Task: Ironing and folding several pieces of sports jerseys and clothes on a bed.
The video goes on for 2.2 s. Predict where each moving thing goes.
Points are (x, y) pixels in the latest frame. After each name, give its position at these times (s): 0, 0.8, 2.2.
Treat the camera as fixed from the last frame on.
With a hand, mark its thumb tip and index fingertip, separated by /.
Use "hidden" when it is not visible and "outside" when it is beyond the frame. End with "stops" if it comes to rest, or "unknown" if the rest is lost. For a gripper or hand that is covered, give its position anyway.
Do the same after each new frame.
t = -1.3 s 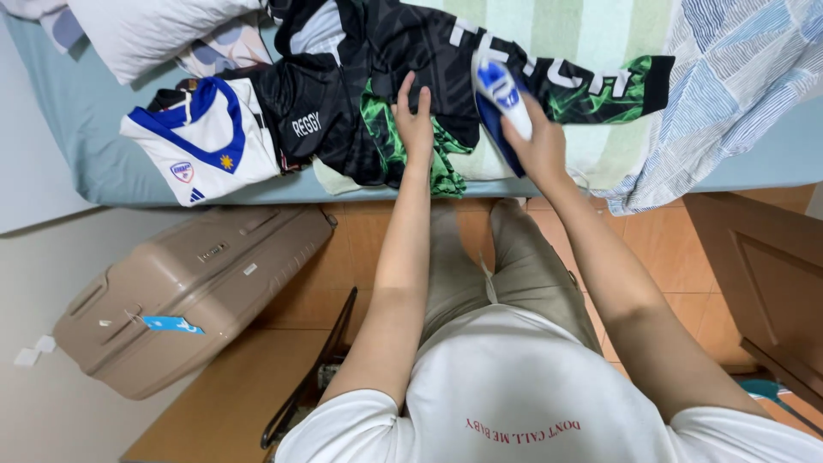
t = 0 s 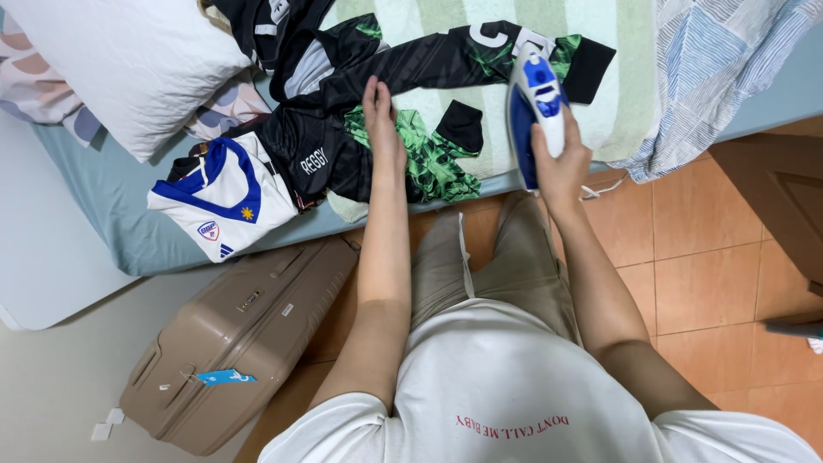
blue and white iron: (538, 109) (537, 124) (693, 72)
black and green long-sleeve jersey: (375, 96) (385, 105) (450, 104)
left hand: (379, 86)/(373, 76) (407, 92)/(401, 79) (654, 76)/(646, 47)
right hand: (541, 125)/(565, 100) (529, 139)/(556, 117) (695, 87)/(714, 66)

